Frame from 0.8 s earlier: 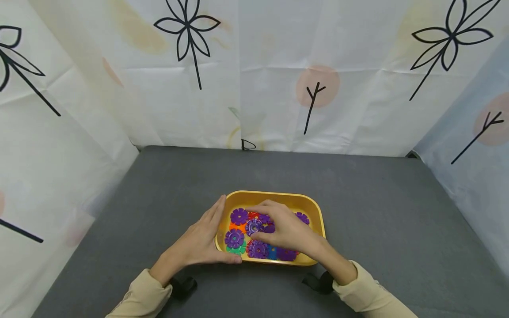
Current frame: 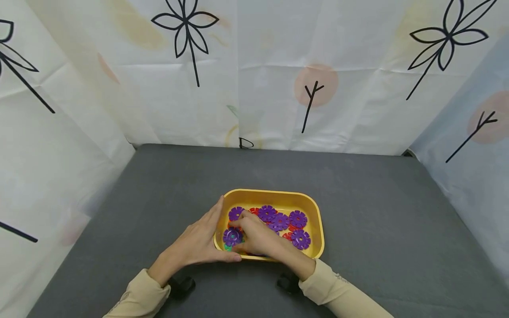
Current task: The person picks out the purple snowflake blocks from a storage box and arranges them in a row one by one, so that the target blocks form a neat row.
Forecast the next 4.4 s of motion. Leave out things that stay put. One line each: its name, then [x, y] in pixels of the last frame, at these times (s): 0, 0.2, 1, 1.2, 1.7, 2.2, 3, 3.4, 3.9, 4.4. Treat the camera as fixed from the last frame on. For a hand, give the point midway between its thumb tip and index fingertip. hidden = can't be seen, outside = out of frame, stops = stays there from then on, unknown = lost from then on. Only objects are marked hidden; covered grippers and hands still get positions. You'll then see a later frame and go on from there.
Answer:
purple snowflake block: [232, 237] [232, 237] [253, 215] [254, 195] [240, 166] [241, 171] [245, 179] stops
right hand: [228, 240] [227, 241] [246, 219] [249, 197] [235, 168] [236, 172] [243, 179] [244, 175] [235, 173] [225, 205]

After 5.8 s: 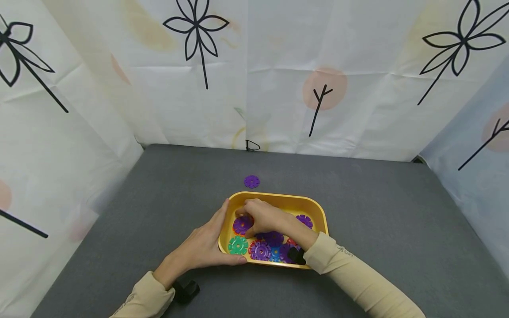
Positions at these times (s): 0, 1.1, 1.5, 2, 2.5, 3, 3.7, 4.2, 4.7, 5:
yellow storage box: [273, 230] [273, 230] [272, 230] [258, 231] [254, 231] [253, 231] [255, 230] [261, 230] stops
purple snowflake block: [243, 224] [246, 198] [269, 171] [280, 172] [272, 181] stops
left hand: [235, 226] [235, 227] [233, 227] [220, 228] [216, 228] [216, 227] [217, 227] [223, 226] stops
right hand: [239, 230] [244, 202] [266, 175] [277, 175] [269, 183] [267, 183] [270, 178] [245, 186] [237, 220] [242, 233]

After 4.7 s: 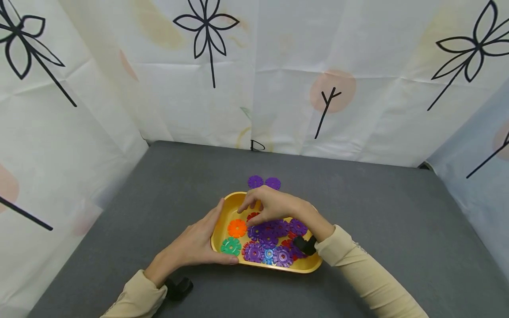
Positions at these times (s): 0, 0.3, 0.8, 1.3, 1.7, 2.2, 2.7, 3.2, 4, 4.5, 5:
purple snowflake block: [256, 231] [256, 230] [254, 228] [254, 229] [253, 232] [253, 231] [251, 217] [264, 188] [298, 181] [292, 186] [290, 186]
right hand: [241, 220] [246, 234] [244, 233] [247, 235] [249, 236] [250, 238] [248, 220] [261, 192] [294, 183] [291, 188] [289, 188]

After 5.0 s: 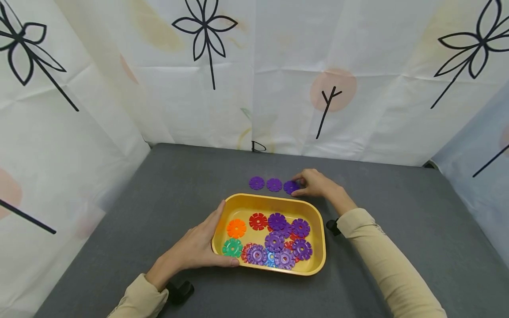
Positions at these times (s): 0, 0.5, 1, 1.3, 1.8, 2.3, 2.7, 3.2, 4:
purple snowflake block: [257, 254] [257, 254] [257, 254] [257, 254] [256, 253] [250, 240] [250, 238] [251, 233] [278, 187]
right hand: [291, 189] [291, 180] [262, 190] [245, 218] [250, 257] [247, 247] [246, 245] [246, 239] [273, 191]

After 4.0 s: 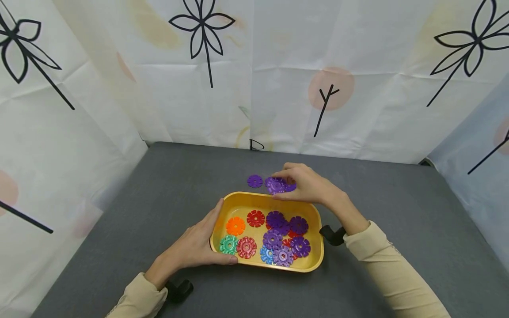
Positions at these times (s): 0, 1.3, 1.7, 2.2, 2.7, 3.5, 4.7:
purple snowflake block: [276, 185] [306, 186] stops
purple snowflake block: [272, 239] [272, 239] [272, 239] [272, 239] [273, 238] [271, 241] [323, 186]
right hand: [271, 189] [301, 186] [291, 182] [269, 213] [268, 240] [265, 247] [318, 186]

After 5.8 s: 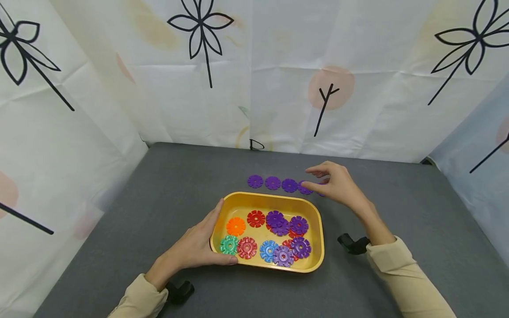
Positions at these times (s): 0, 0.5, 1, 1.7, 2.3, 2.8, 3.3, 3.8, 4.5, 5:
purple snowflake block: [275, 219] [275, 219] [274, 219] [266, 225] [258, 226] [254, 226] [258, 203] [299, 178] [341, 185] [341, 190]
right hand: [305, 180] [272, 196] [269, 220] [261, 232] [254, 232] [250, 233] [254, 207] [296, 182] [337, 187] [339, 192]

